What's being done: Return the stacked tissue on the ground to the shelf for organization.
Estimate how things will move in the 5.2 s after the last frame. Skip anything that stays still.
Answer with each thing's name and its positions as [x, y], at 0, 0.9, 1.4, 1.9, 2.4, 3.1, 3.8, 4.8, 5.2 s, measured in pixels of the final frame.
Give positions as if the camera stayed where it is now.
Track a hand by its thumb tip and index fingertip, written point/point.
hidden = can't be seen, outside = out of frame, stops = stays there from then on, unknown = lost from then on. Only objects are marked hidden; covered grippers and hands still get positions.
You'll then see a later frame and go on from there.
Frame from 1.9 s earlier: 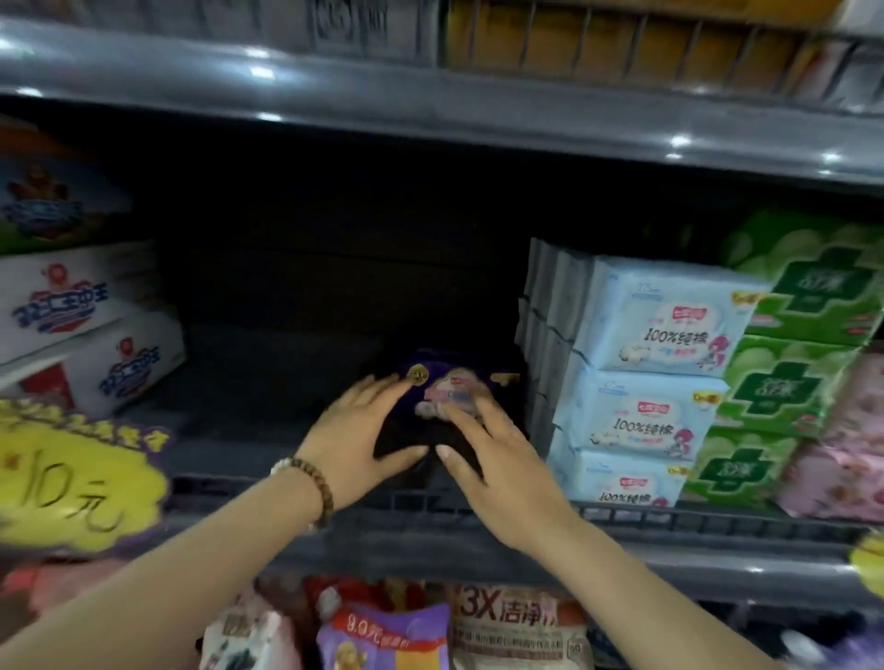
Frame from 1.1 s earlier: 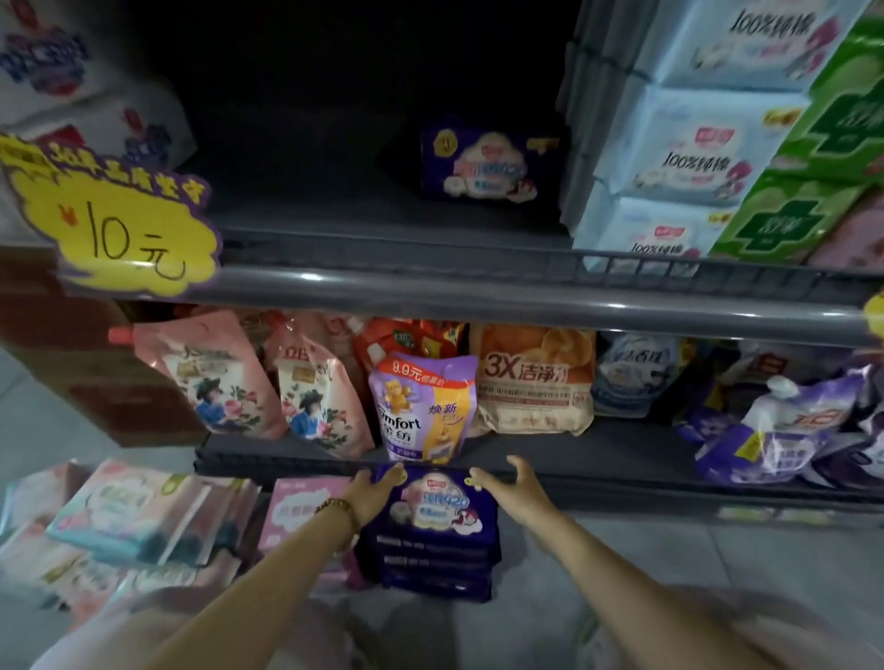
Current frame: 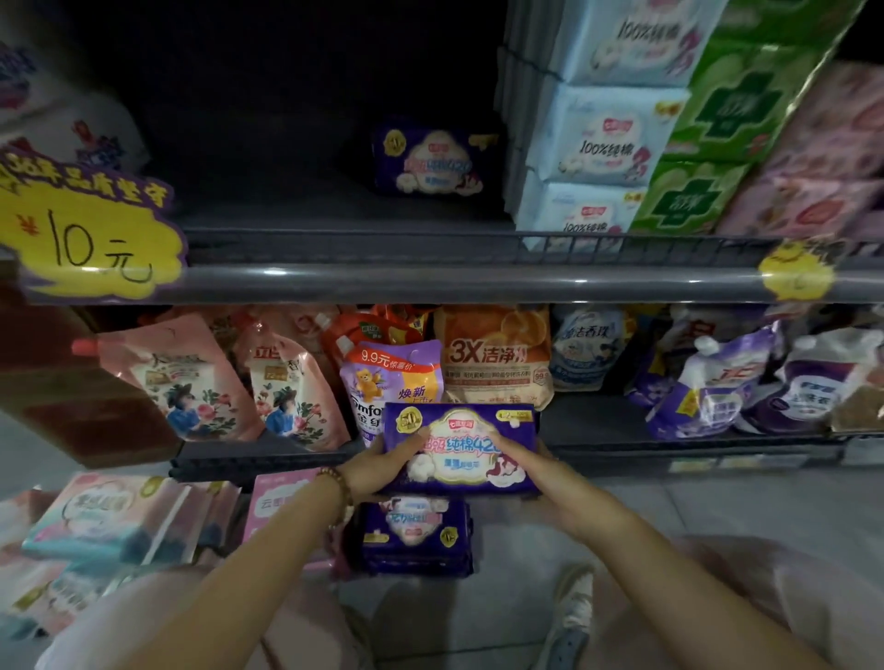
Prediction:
bunch of purple tissue packs: [460, 448] [412, 109] [425, 193] [446, 192] stops
bunch of purple tissue packs: [414, 532] [414, 532] [414, 532] [414, 532] [414, 532] [414, 532] [443, 539] [423, 517] [423, 516]
left hand: [436, 423]/[418, 431] [368, 117]/[345, 82] [395, 206]/[350, 122] [421, 202]/[393, 137] [411, 201]/[348, 128] [403, 485]/[386, 500] [422, 536]/[420, 581] [415, 533]/[401, 541] [407, 518]/[394, 530]
right hand: [485, 437]/[493, 430] [440, 155]/[502, 37] [448, 221]/[489, 131] [460, 233]/[462, 188] [465, 232]/[464, 175] [473, 486]/[497, 471] [468, 523]/[487, 532] [455, 518]/[456, 528] [453, 512]/[458, 523]

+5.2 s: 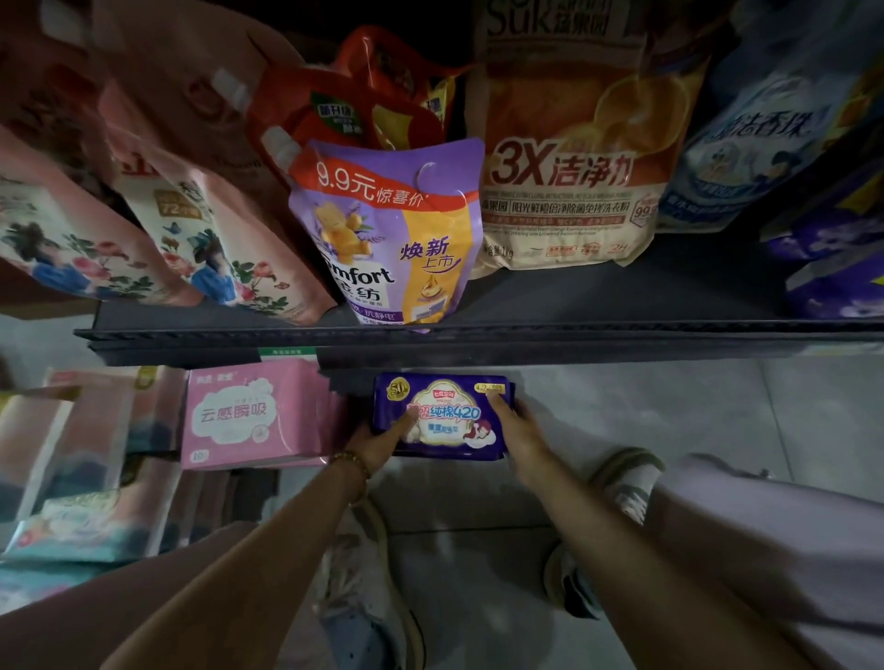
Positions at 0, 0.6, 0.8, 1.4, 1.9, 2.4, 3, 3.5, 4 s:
bunch of purple tissue packs: [443, 414] [466, 426] [524, 441] hidden hidden hidden hidden hidden hidden
left hand: [422, 408]/[406, 412] [445, 408]/[432, 426] [494, 424]/[483, 421] unknown
right hand: [483, 396]/[487, 403] [509, 422]/[508, 413] [575, 444]/[574, 415] unknown

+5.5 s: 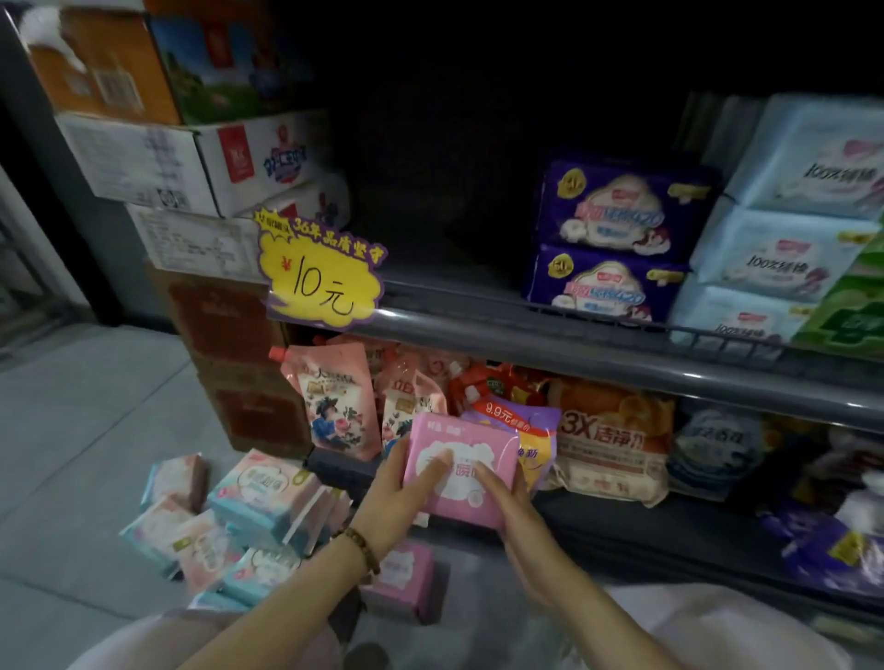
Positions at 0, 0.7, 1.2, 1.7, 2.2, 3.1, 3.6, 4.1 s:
bunch of small pink tissue packs: [460, 470] [482, 205] [474, 261] [480, 252] [476, 240] [501, 230] stops
left hand: [445, 456]/[440, 437] [472, 218]/[434, 116] [471, 272]/[461, 204] [510, 287]/[500, 262] [474, 277]/[443, 207] [454, 219]/[462, 223] [438, 269]/[443, 245] [393, 509]/[386, 496]
right hand: [468, 476]/[482, 439] [472, 225]/[546, 132] [483, 278]/[501, 221] [525, 304]/[517, 279] [464, 243]/[475, 197] [473, 238]/[478, 218] [462, 286]/[474, 243] [434, 519]/[454, 504]

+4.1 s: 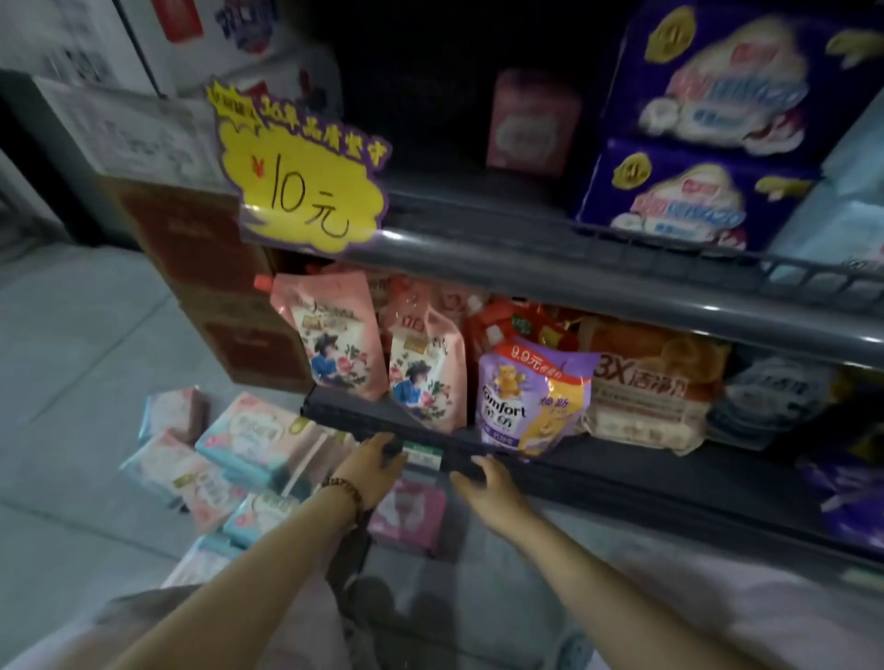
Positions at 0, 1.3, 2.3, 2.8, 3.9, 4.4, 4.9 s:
bunch of small pink tissue packs: [532, 127] [532, 127] [532, 127] [532, 127] [547, 94] [539, 97] [539, 97]
bunch of small pink tissue packs: [407, 514] [421, 506] [609, 94] [515, 154] [519, 152] [519, 155] [539, 164]
left hand: [404, 460]/[395, 443] [412, 478]/[417, 500] [579, 57]/[573, 8] [504, 165]/[485, 96] [518, 54]/[543, 82] [482, 59]/[503, 100] [466, 48]/[464, 89]
right hand: [450, 471]/[470, 452] [430, 505]/[424, 502] [608, 141]/[638, 77] [527, 165]/[561, 91] [512, 181]/[526, 126] [516, 183]/[530, 120] [558, 197]/[563, 170]

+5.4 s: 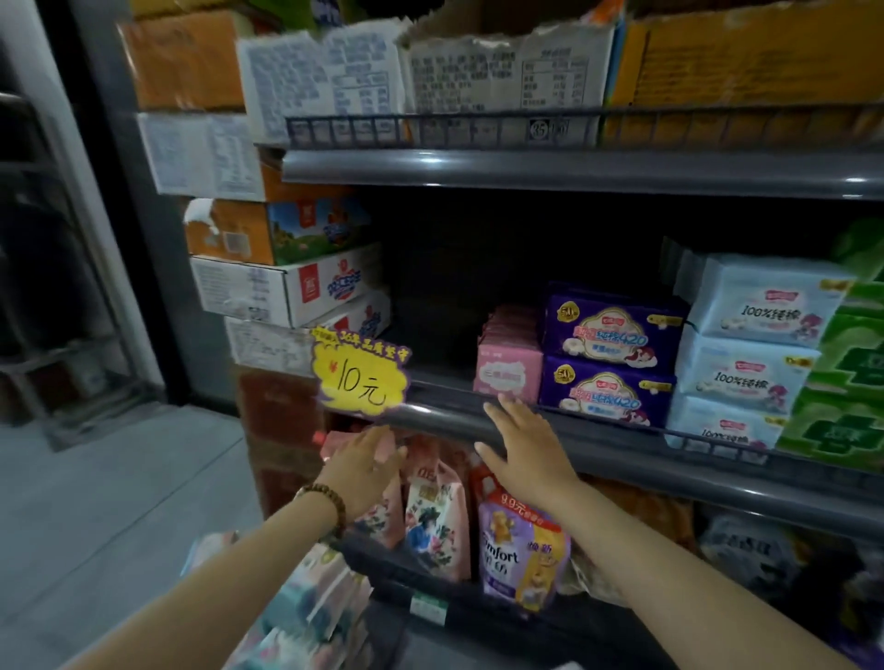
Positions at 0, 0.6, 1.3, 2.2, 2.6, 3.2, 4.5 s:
peach and teal tissue pack: hidden hidden outside outside outside outside [376, 416]
left hand: [404, 451]/[390, 425] [346, 497]/[333, 451] [249, 562]/[231, 524] outside outside outside [367, 416]/[366, 392]
right hand: [476, 439]/[485, 396] [405, 516]/[431, 470] [319, 580]/[349, 557] outside outside outside [383, 410]/[430, 361]

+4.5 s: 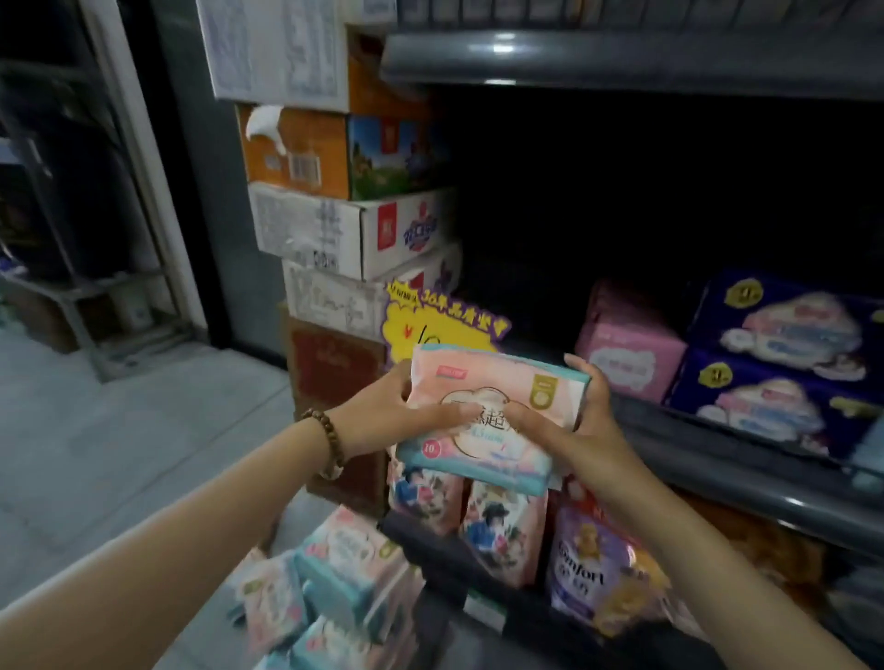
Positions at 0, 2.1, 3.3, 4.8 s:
peach and teal tissue pack: [490, 417] [477, 275] [474, 281] hidden
peach and teal tissue pack: hidden hidden [349, 562] [507, 236]
left hand: [479, 417]/[465, 379] [449, 229]/[436, 249] [327, 516]/[312, 557] [474, 209]/[478, 217]
right hand: [513, 417]/[559, 349] [490, 277]/[512, 236] [353, 542]/[369, 577] [512, 249]/[517, 233]

